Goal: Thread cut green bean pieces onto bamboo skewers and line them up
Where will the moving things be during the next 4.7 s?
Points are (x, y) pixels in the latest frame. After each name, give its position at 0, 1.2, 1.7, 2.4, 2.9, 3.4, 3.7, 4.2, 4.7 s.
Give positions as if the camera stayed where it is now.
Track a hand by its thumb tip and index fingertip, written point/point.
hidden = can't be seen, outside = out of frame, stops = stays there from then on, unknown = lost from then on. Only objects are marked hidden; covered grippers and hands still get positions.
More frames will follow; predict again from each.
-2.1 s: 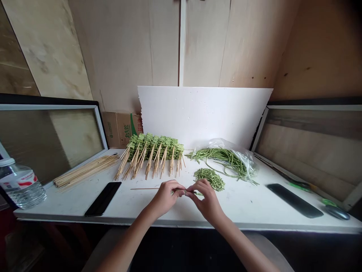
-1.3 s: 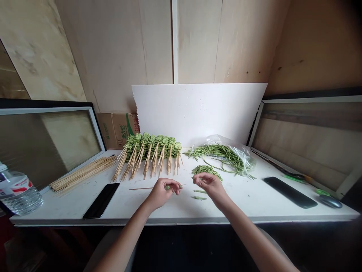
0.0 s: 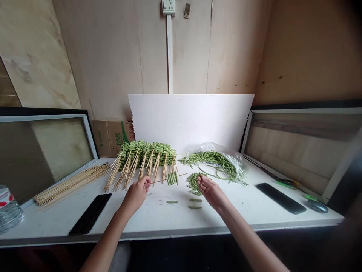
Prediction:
bamboo skewer with bean pieces: (161, 181) (164, 186) (167, 185) (169, 188) (165, 182) (167, 184) (168, 186) stops
cut green bean piece: (196, 200) (196, 200) (196, 200) (196, 200) (194, 200) (202, 172) (204, 175) (203, 174) (202, 177)
left hand: (145, 186)/(150, 186) (155, 187)/(159, 190) (155, 188)/(160, 190) (158, 190)/(163, 192) (154, 186)/(158, 188) (157, 185)/(160, 189) (159, 187)/(161, 191) stops
right hand: (202, 176)/(200, 177) (204, 175)/(200, 174) (204, 175)/(200, 174) (196, 181)/(194, 180) (195, 197)/(196, 199) (205, 175)/(201, 175) stops

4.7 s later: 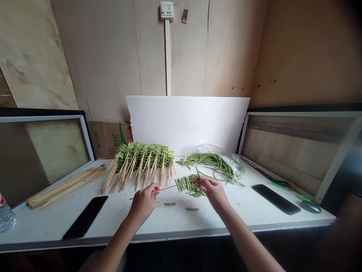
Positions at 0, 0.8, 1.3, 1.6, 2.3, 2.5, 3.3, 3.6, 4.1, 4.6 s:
bamboo skewer with bean pieces: (165, 188) (159, 184) (162, 186) (164, 186) (164, 189) (163, 188) (156, 181) (156, 181) (161, 185) (161, 186)
cut green bean piece: (192, 209) (190, 209) (198, 178) (200, 178) (198, 180) (197, 180) hidden hidden hidden hidden
cut green bean piece: (169, 203) (169, 203) (169, 203) (169, 203) (169, 203) (169, 203) (169, 202) (186, 179) (195, 173) (194, 174)
left hand: (154, 190)/(159, 193) (149, 188)/(153, 188) (152, 187)/(155, 190) (154, 188)/(156, 192) (153, 189)/(156, 193) (153, 190)/(157, 192) (145, 185)/(149, 185) (145, 184)/(149, 186) (151, 187)/(154, 190) (151, 188)/(155, 190)
right hand: (201, 176)/(198, 177) (190, 206)/(190, 206) (200, 178)/(197, 179) (202, 176)/(198, 175) (201, 177)/(197, 178) (200, 178)/(196, 179) (170, 202)/(168, 204) (186, 181)/(186, 179) (196, 172)/(193, 172) (196, 173)/(192, 173)

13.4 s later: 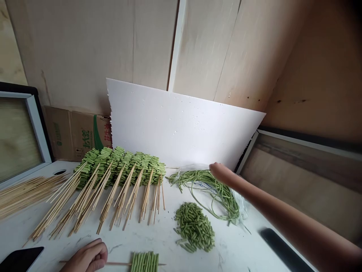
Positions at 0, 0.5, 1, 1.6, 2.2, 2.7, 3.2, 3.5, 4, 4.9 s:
bamboo skewer with bean pieces: hidden (105, 266) outside stops
long green bean: (212, 169) (211, 135) (168, 198) (144, 260) outside outside outside outside outside outside
right hand: (209, 171)/(211, 172) (214, 137)/(213, 139) (171, 205)/(168, 198) outside outside outside outside outside outside (183, 267)/(182, 262)

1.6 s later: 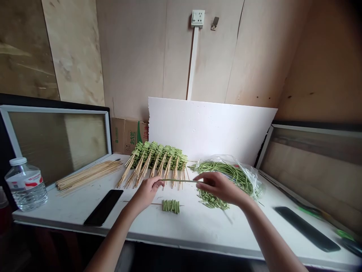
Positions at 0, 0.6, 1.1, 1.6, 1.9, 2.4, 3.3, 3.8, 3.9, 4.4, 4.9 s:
long green bean: (184, 181) (180, 209) (169, 206) (167, 206) (166, 206) (164, 204) (162, 201) (166, 203) stops
left hand: (162, 182)/(164, 187) (164, 196)/(165, 189) (199, 205)/(198, 209) (202, 210)/(201, 206) (204, 213)/(203, 222) (201, 209)/(200, 220) (195, 206)/(198, 205) (200, 210)/(198, 210) (199, 210)/(199, 210) (200, 213)/(201, 221) (199, 218)/(200, 227)
right hand: (197, 186)/(195, 184) (213, 199)/(211, 200) (206, 211)/(205, 204) (209, 209)/(206, 209) (205, 211)/(205, 220) (204, 212)/(200, 213) (205, 205)/(204, 207) (204, 211)/(201, 207) (204, 212)/(201, 208) (205, 212)/(200, 217) (201, 216)/(201, 220)

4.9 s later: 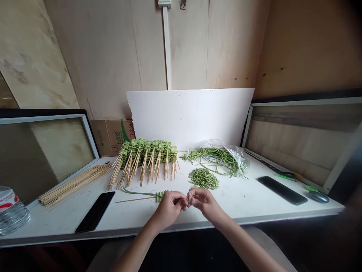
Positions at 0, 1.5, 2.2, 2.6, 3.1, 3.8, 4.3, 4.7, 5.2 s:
cut green bean piece: (192, 198) (200, 197) (200, 197) (200, 197) (200, 197) (200, 197) hidden hidden hidden
left hand: (188, 200)/(189, 208) (187, 193)/(186, 187) (188, 195)/(189, 196) (187, 197)/(191, 202) (182, 190)/(184, 195) (183, 195)/(187, 192) (184, 196)/(185, 199) (185, 198)/(188, 201) (182, 199)/(189, 205)
right hand: (188, 198)/(189, 201) (202, 180)/(196, 189) (189, 195)/(188, 197) (186, 198)/(189, 200) (198, 185)/(197, 189) (200, 183)/(198, 191) (190, 195)/(189, 195) (188, 196)/(187, 199) (187, 197)/(188, 200)

